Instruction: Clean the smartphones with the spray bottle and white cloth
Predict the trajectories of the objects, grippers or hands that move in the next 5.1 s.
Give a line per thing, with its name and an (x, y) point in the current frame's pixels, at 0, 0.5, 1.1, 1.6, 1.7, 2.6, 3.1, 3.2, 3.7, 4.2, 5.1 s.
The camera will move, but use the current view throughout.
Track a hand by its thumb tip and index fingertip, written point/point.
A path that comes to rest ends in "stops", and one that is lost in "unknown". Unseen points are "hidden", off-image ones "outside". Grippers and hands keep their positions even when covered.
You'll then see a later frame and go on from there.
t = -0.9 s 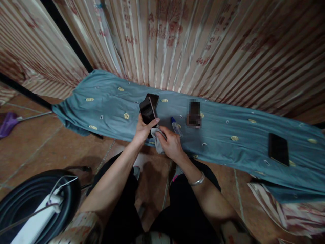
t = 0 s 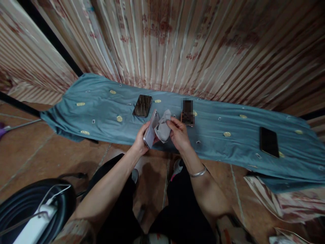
lavender-white smartphone: (151, 129) (152, 133) (155, 133) (162, 135) (162, 135) (158, 131) (155, 133) stops
grayish-white cloth: (163, 127) (159, 129) (159, 125) (163, 125) (164, 125) (162, 126) (161, 125) (162, 125) (162, 124) (161, 127) (156, 134)
left hand: (150, 121)/(155, 125) (150, 122)/(158, 127) (153, 124)/(158, 129) (162, 131)/(164, 135) (163, 132)/(165, 135) (156, 127)/(161, 130) (149, 125)/(161, 125) (148, 124)/(161, 125) (152, 126)/(161, 126) (150, 126)/(160, 126) (152, 126)/(158, 123)
right hand: (166, 121)/(165, 117) (161, 125)/(157, 120) (161, 127)/(154, 118) (165, 124)/(159, 114) (166, 124)/(161, 113) (165, 124)/(159, 117) (164, 124)/(159, 115) (165, 124)/(159, 116) (164, 124)/(158, 114) (163, 127)/(156, 117) (160, 134)/(151, 123)

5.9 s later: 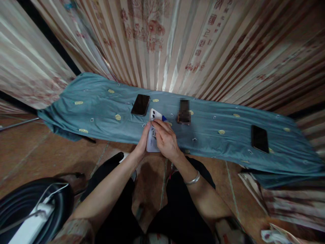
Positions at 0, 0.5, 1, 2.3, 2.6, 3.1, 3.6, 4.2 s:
lavender-white smartphone: (152, 131) (152, 128) (153, 131) (152, 125) (150, 122) (150, 122) (145, 119) (148, 124)
grayish-white cloth: (154, 131) (158, 130) (154, 131) (150, 138) (147, 136) (149, 137) (149, 136) (153, 128)
left hand: (149, 124)/(157, 122) (145, 122)/(156, 120) (149, 125)/(158, 120) (144, 119)/(155, 123) (142, 115)/(152, 120) (141, 116)/(152, 116) (136, 112)/(150, 113) (143, 116)/(153, 118)
right hand: (157, 131)/(149, 122) (160, 129)/(153, 121) (157, 129)/(149, 120) (155, 137)/(142, 133) (155, 136)/(141, 133) (156, 135)/(144, 137) (154, 133)/(144, 136) (156, 128)/(146, 121)

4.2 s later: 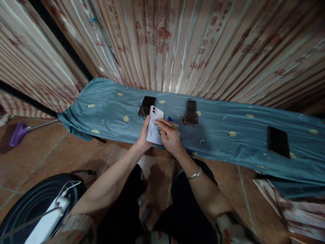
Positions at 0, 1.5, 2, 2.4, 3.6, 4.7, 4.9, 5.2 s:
lavender-white smartphone: (154, 125) (159, 129) (158, 128) (158, 130) (154, 127) (159, 126) (161, 127) (162, 129)
grayish-white cloth: (159, 129) (169, 124) (166, 123) (166, 123) (159, 129) (164, 126) (166, 128) (167, 131)
left hand: (149, 117)/(159, 119) (152, 120)/(165, 122) (151, 120)/(163, 121) (152, 120)/(163, 121) (148, 118)/(158, 118) (153, 118)/(163, 119) (154, 119)/(163, 118) (155, 120)/(165, 120)
right hand: (162, 129)/(153, 122) (172, 123)/(166, 114) (170, 126)/(162, 118) (169, 127)/(161, 119) (163, 129)/(153, 124) (167, 128)/(158, 121) (168, 129)/(159, 121) (169, 132)/(161, 123)

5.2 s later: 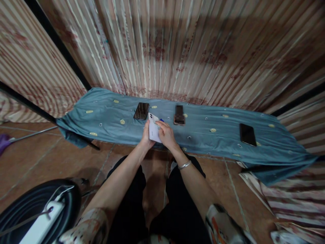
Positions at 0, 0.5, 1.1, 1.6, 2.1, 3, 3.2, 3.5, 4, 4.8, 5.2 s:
lavender-white smartphone: (154, 128) (149, 132) (138, 125) (139, 129) (138, 128) (144, 129) (143, 129) (145, 130) (146, 130) stops
grayish-white cloth: (159, 129) (155, 135) (143, 127) (141, 124) (136, 133) (149, 125) (147, 125) (149, 123) (150, 122) hidden hidden
left hand: (149, 120)/(157, 120) (144, 124)/(154, 124) (134, 120)/(141, 120) (134, 123)/(141, 121) (132, 122)/(142, 124) (139, 124)/(147, 123) (139, 124)/(146, 122) (141, 125)/(149, 124) (142, 125)/(150, 124) (145, 126)/(154, 127) (144, 125)/(153, 125)
right hand: (160, 130)/(153, 123) (157, 135)/(149, 129) (146, 126)/(138, 123) (143, 124)/(136, 120) (140, 136)/(131, 129) (151, 127)/(144, 119) (150, 128)/(143, 120) (153, 127)/(147, 119) (153, 128)/(148, 119) (156, 125)/(152, 117) (156, 126)/(151, 118)

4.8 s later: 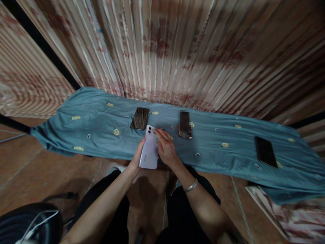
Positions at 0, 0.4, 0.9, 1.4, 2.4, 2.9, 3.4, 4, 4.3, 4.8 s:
grayish-white cloth: hidden hidden (159, 151) (161, 137) (159, 139) (158, 140) (160, 138) (160, 130) (161, 129) (155, 132)

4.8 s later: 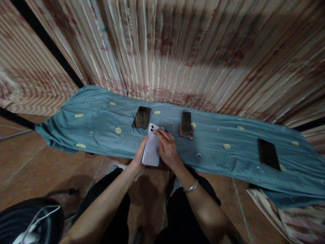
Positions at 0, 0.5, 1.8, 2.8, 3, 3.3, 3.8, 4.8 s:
lavender-white smartphone: (151, 145) (151, 145) (152, 144) (145, 139) (144, 138) (141, 137) (141, 137) (144, 144)
grayish-white cloth: (156, 131) (156, 131) (162, 132) (155, 143) (154, 145) (154, 149) (151, 154) (142, 155)
left hand: (147, 138)/(156, 137) (147, 138)/(157, 136) (147, 138)/(158, 138) (138, 131)/(148, 135) (136, 130)/(147, 133) (133, 130)/(148, 128) (133, 130)/(146, 127) (136, 135)/(150, 134)
right hand: (161, 140)/(154, 131) (160, 140)/(153, 132) (164, 133)/(160, 126) (157, 140)/(151, 135) (156, 142)/(149, 137) (156, 147)/(148, 140) (153, 155)/(147, 145) (142, 155)/(138, 153)

